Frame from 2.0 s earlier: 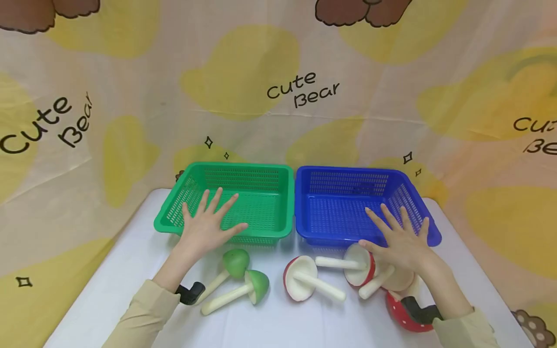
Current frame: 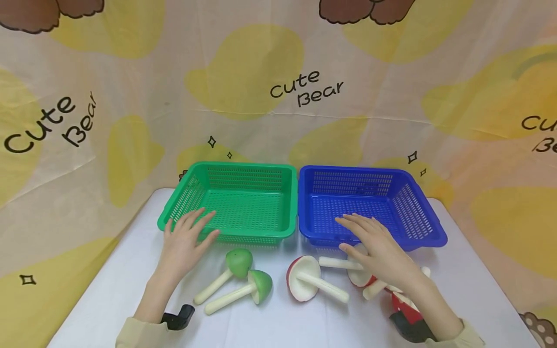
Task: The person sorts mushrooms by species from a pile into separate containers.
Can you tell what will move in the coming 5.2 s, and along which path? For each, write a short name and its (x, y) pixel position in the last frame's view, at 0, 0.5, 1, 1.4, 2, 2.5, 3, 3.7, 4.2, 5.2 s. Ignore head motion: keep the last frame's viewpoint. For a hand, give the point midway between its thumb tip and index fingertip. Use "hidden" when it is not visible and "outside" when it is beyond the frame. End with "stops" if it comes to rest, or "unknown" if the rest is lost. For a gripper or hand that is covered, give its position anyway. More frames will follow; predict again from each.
red-capped toy mushroom: (311, 280) (311, 280) (311, 280) (311, 280) (311, 280) (305, 286) (305, 282) (297, 274) (297, 262) (271, 210)
left hand: (212, 223) (204, 227) (198, 231) stops
right hand: (334, 234) (321, 246) (309, 253) (301, 259) (287, 271) (287, 274) (290, 270) (290, 258) (291, 244) (275, 190)

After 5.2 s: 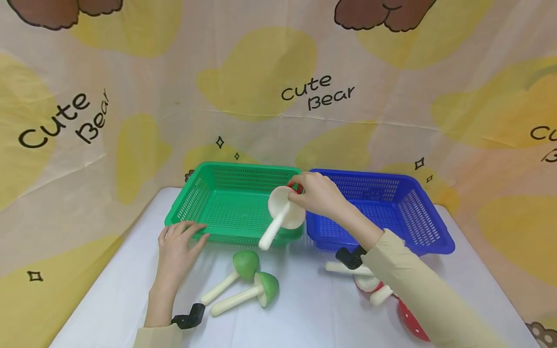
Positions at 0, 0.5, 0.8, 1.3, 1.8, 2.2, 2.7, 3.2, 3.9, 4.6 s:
red-capped toy mushroom: (283, 213) (274, 207) (271, 209) (270, 221) (272, 224) stops
right hand: (286, 193) (280, 191) (280, 198) (275, 209) (273, 211) (276, 207) (283, 212) (303, 221) (337, 240) (374, 260)

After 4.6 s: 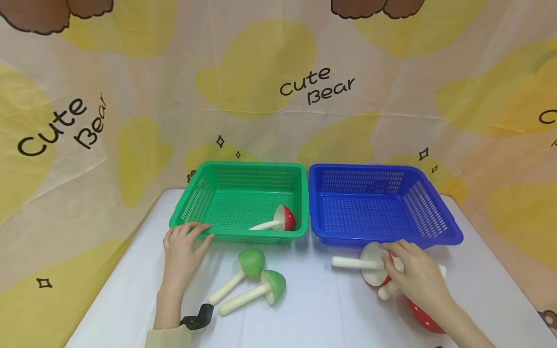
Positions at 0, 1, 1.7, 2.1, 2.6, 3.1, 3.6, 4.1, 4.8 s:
red-capped toy mushroom: (370, 265) (370, 264) (358, 275) (350, 269) (335, 247) (315, 222) (295, 200) (280, 187) (276, 190)
right hand: (380, 254) (381, 255) (371, 260) (363, 250) (346, 228) (325, 203) (302, 181) (285, 169) (279, 172)

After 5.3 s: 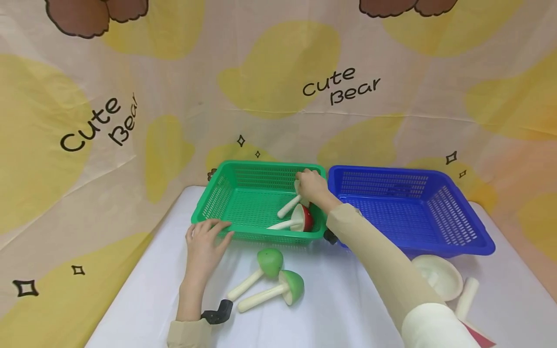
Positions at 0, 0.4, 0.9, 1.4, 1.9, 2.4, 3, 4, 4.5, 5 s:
red-capped toy mushroom: (437, 277) (437, 277) (437, 277) (437, 277) (437, 277) (437, 277) (437, 277) (437, 277) (448, 282) (440, 279)
right hand: (295, 180) (294, 182) (311, 182) (329, 184) (348, 197) (374, 220) (400, 251) (407, 300) (402, 303) (400, 306)

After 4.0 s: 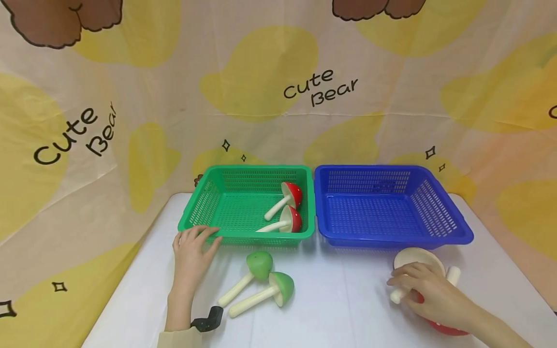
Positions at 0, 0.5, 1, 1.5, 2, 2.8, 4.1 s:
red-capped toy mushroom: (416, 269) (414, 268) (407, 266) (398, 264) (388, 266) (358, 251) (282, 202)
right hand: (393, 293) (388, 295) (386, 299) (379, 302) (366, 309) (347, 290) (277, 234)

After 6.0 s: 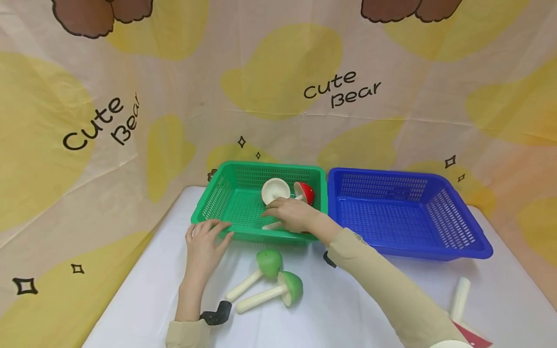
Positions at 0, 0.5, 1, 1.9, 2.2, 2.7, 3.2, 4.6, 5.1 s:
large red spotted toy mushroom: (458, 317) (458, 317) (458, 317) (458, 317) (458, 317) (458, 317) (458, 317) hidden (438, 316)
right hand: (264, 221) (280, 216) (295, 224) (358, 255) (385, 273) (414, 299) (426, 329) unknown

